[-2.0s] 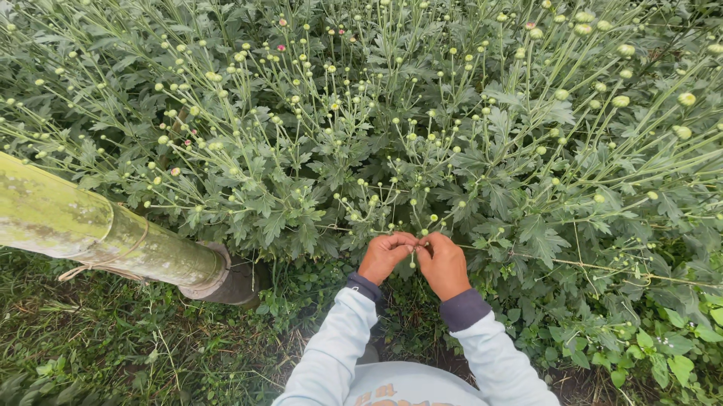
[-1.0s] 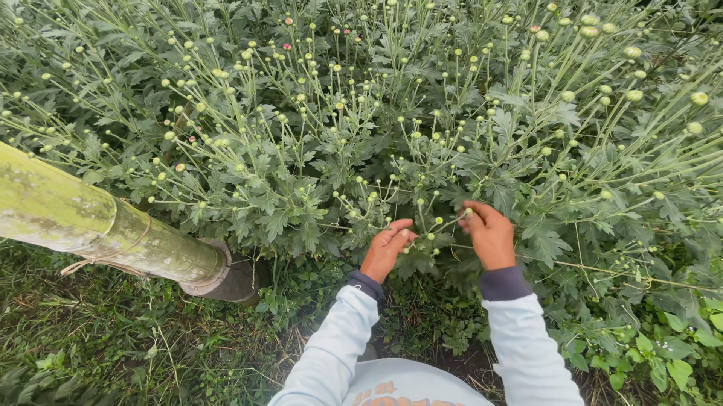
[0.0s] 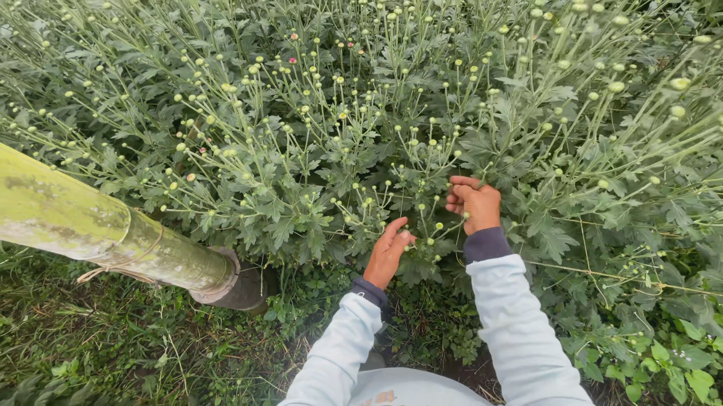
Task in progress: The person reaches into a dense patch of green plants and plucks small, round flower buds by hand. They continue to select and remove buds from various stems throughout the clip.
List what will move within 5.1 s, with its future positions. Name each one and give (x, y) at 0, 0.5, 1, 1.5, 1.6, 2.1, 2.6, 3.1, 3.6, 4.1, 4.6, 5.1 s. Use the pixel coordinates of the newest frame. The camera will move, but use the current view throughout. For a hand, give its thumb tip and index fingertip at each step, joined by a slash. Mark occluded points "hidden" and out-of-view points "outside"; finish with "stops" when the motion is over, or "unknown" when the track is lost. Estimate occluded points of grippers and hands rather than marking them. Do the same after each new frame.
green flower stem with buds: (428, 237) (427, 236) (428, 235) (430, 218) (431, 215) (430, 210) (436, 207) (437, 206) (437, 207) (436, 207) (420, 205) (413, 194)
left hand: (404, 231)/(405, 217) (404, 234)/(403, 220) (405, 223)/(409, 207) (411, 191)/(421, 184) (416, 192)/(425, 186) (422, 197)/(431, 191) (434, 190)/(437, 196) (438, 188)/(434, 191) (435, 199)/(433, 190) (429, 199)/(432, 185) (405, 188)/(397, 170) (410, 196)/(416, 186)
right hand: (455, 185)/(454, 178) (458, 188)/(460, 176) (465, 187)/(463, 176) (446, 207)/(443, 200) (442, 203)/(441, 196) (434, 198)/(440, 193) (444, 206)/(438, 196) (437, 206)/(436, 192) (440, 204)/(437, 194) (439, 203)/(437, 195) (456, 235)/(444, 233) (420, 210)/(425, 199)

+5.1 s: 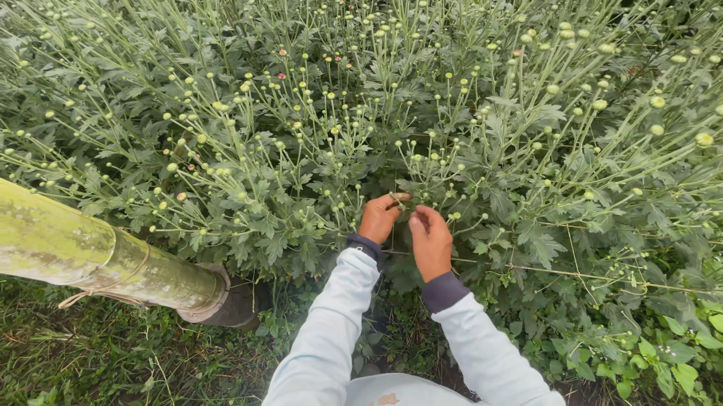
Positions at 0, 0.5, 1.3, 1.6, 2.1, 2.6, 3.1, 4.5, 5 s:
green flower stem with buds: (407, 205) (403, 208) (401, 205) (403, 206) (403, 205) (406, 203) (411, 181) (400, 182) (402, 181)
left hand: (403, 207)/(408, 196) (399, 210)/(410, 200) (390, 190)/(397, 204) (400, 198)/(401, 203) (400, 205)/(403, 195) (407, 175)/(404, 159) (404, 180)/(401, 172) (399, 183)/(398, 179) (401, 185)/(401, 180)
right hand: (414, 221)/(418, 210) (411, 211)/(412, 208) (405, 213)/(407, 202) (407, 210)/(406, 205) (409, 210)/(407, 205) (409, 216)/(405, 209) (420, 187)/(418, 178) (410, 187)/(406, 183) (409, 188)/(408, 186)

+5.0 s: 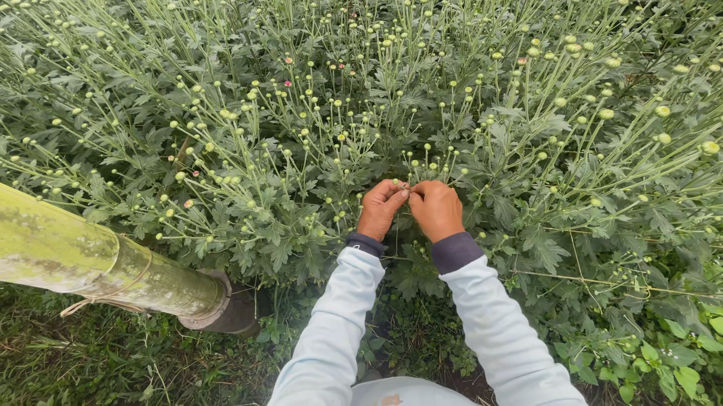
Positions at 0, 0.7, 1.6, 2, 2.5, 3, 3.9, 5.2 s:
green flower stem with buds: (408, 188) (408, 190) (409, 188) (410, 192) (412, 192) (432, 198) (440, 194) (444, 195)
left hand: (407, 192)/(406, 187) (405, 191)/(405, 188) (413, 186)/(410, 186) (413, 188)/(409, 194) (413, 187)/(408, 192) (389, 178)/(392, 185) (435, 191)/(433, 199) (433, 198)/(436, 200)
right hand: (415, 196)/(414, 194) (427, 198)/(416, 195) (416, 196)/(417, 194) (416, 198)/(417, 196) (417, 197)/(418, 196) (452, 203)/(450, 199) (443, 195)/(440, 189) (450, 190)/(444, 190)

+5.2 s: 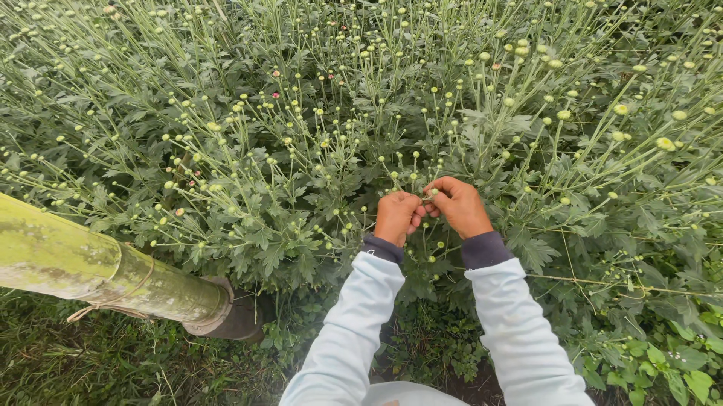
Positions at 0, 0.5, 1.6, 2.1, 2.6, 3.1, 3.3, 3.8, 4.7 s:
green flower stem with buds: (428, 197) (427, 200) (413, 202) (410, 209) (404, 211) (404, 214) (404, 216) (402, 215) (394, 216)
left hand: (418, 201)/(421, 203) (422, 204)/(419, 193) (410, 209)/(410, 205) (407, 214)/(407, 209) (402, 215)/(403, 208) (402, 218)/(403, 211) (401, 218)/(402, 211) (399, 218)/(400, 211) (396, 220)/(396, 214)
right hand: (433, 193)/(427, 193) (429, 196)/(429, 193) (412, 182)/(426, 181) (421, 196)/(417, 186) (432, 195)/(417, 178) (414, 181)/(412, 186) (414, 186)/(415, 189) (426, 199)/(426, 202) (396, 166)/(401, 173)

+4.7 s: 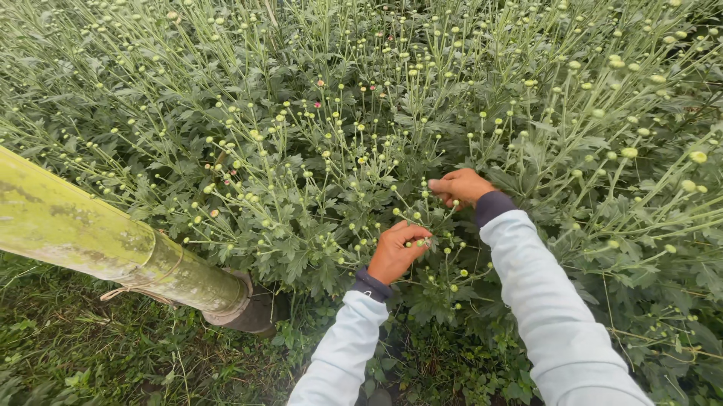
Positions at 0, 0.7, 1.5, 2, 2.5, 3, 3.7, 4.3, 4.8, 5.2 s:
green flower stem with buds: (425, 239) (422, 241) (424, 244) (428, 244) (442, 255) (425, 265) (405, 277) (405, 287) (402, 276) (408, 278)
left hand: (427, 244)/(428, 237) (425, 242)/(426, 235) (429, 247)/(432, 238) (430, 243)/(434, 235) (428, 273)/(434, 253) (381, 315)/(380, 319) (399, 289)/(400, 273) stops
right hand: (431, 186)/(436, 193) (444, 201)/(439, 197) (422, 198)/(430, 199) (437, 197)/(425, 196) (515, 199)/(508, 193) (400, 318)/(393, 314) (403, 277)/(402, 272) (405, 283)/(407, 276) (398, 288)/(398, 287) (407, 280)/(405, 287)

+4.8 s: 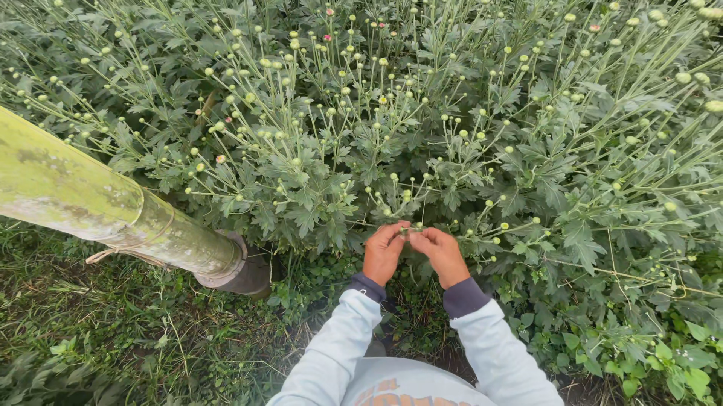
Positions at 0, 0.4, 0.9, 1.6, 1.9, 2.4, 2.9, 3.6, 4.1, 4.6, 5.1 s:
green flower stem with buds: (411, 229) (416, 231) (413, 233) (409, 212) (407, 212) (406, 213) (403, 213) (405, 217) (404, 217) (398, 215) (400, 211)
left hand: (403, 237)/(408, 226) (404, 241)/(411, 229) (403, 241)/(410, 231) (403, 229)/(407, 209) (403, 220)/(405, 209) (403, 215)/(405, 208) (401, 217)/(403, 210) (402, 219)/(404, 217) (401, 221)/(402, 217) (400, 228)/(403, 221) (397, 234)/(403, 218)
right hand: (411, 240)/(409, 239) (416, 233)/(414, 240) (418, 239)/(414, 236) (417, 205)/(414, 198) (416, 207)/(410, 200) (414, 209)/(411, 202) (412, 208)/(400, 206) (410, 211)/(407, 207) (415, 199)/(413, 194) (395, 205)/(395, 198) (403, 198)/(400, 191)

